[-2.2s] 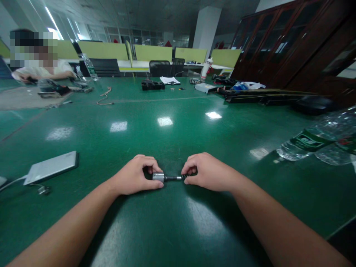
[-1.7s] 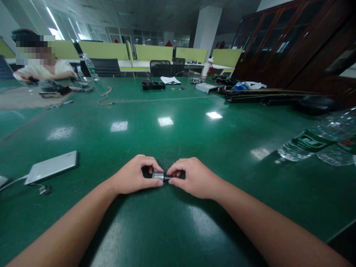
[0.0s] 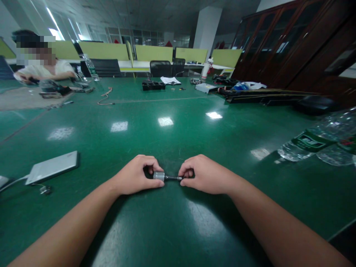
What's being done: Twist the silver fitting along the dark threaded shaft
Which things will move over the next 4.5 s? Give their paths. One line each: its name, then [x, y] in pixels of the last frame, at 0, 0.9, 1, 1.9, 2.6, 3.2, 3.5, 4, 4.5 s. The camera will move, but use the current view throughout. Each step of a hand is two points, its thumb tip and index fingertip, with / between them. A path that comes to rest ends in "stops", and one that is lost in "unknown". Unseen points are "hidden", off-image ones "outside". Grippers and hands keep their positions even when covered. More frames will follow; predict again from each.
black coil spring: [184, 178] [173, 175] [173, 175] [173, 176] [176, 176] [182, 176] [189, 174] [174, 175] [174, 175]
right hand: [183, 183]/[181, 181] [171, 179]/[166, 176] [172, 179]/[167, 177] [171, 180]/[168, 178] [176, 181]/[172, 178] [181, 181]/[177, 178] [189, 177]/[186, 177] [178, 179]/[172, 173] [170, 179]/[167, 177]

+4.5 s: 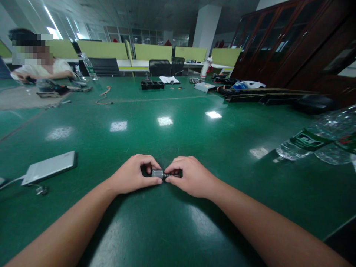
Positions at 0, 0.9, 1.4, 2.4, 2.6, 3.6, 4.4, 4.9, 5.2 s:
left hand: [162, 181]/[161, 174] [163, 183]/[160, 176] [161, 184]/[158, 176] [162, 184]/[159, 175] [161, 183]/[159, 173] [157, 180]/[154, 174] stops
right hand: [167, 179]/[164, 177] [169, 181]/[166, 179] [172, 181]/[169, 179] [177, 179]/[171, 173] [169, 179]/[165, 175] [162, 178]/[159, 175] [168, 178]/[166, 175] [172, 177]/[171, 175] [169, 178]/[163, 173]

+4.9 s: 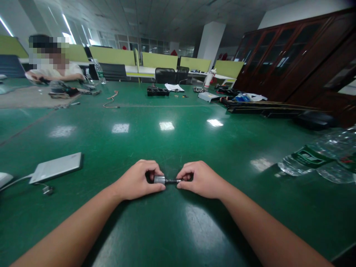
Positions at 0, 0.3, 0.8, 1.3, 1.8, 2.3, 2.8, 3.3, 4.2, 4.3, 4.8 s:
black coil spring: [179, 181] [172, 182] [173, 179] [173, 184] [173, 182] [183, 181] [191, 179] [189, 180] [185, 181] [183, 181] [173, 182]
right hand: [178, 186]/[177, 183] [175, 186]/[170, 181] [168, 185]/[165, 181] [171, 190]/[168, 185] [174, 188]/[171, 184] [182, 186]/[178, 183] [189, 184]/[185, 181] [187, 185]/[184, 182] [184, 186]/[180, 182] [181, 186]/[178, 182] [172, 185]/[168, 181]

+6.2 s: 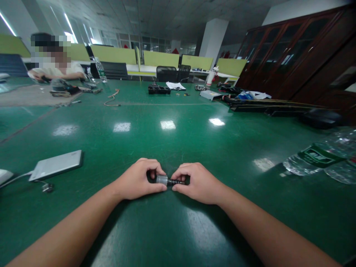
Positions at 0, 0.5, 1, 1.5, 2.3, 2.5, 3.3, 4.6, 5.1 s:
black coil spring: [176, 182] [177, 182] [178, 182] [181, 182] [190, 180] [188, 181] [174, 181] [178, 183] [181, 183]
right hand: [174, 188]/[171, 183] [174, 189]/[172, 184] [176, 189]/[173, 184] [179, 188]/[177, 185] [187, 186]/[185, 183] [185, 186]/[184, 183] [175, 183]/[170, 180] [177, 190]/[174, 185] [181, 188]/[178, 186]

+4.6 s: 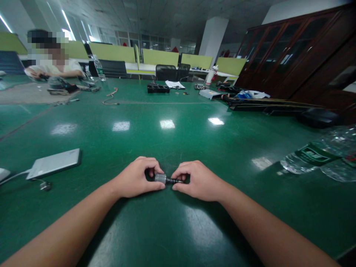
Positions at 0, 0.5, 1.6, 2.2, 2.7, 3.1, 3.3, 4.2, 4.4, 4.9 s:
black coil spring: [176, 181] [179, 181] [173, 180] [175, 179] [175, 180] [175, 181] [176, 181] [186, 178] [176, 179] [173, 179]
right hand: [175, 188]/[172, 183] [179, 186]/[176, 184] [176, 185]/[171, 178] [171, 184]/[167, 181] [172, 186]/[168, 183] [174, 186]/[171, 183] [176, 186]/[172, 183] [185, 182]/[180, 180] [181, 183]/[176, 179] [171, 183]/[167, 179]

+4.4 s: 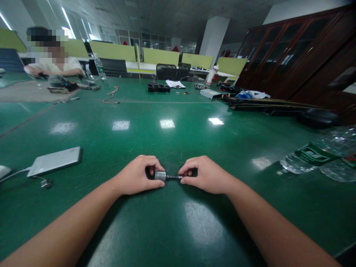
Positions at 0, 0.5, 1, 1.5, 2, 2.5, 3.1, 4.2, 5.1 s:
black coil spring: [177, 177] [174, 176] [174, 177] [176, 177] [188, 173] [173, 177] [177, 177] [176, 178] [181, 179]
right hand: [181, 181]/[177, 177] [172, 181]/[168, 177] [173, 181]/[169, 178] [176, 182]/[172, 179] [188, 176]/[184, 174] [176, 180]/[171, 176] [173, 183]/[168, 178] [176, 182]/[171, 179] [182, 184]/[178, 181]

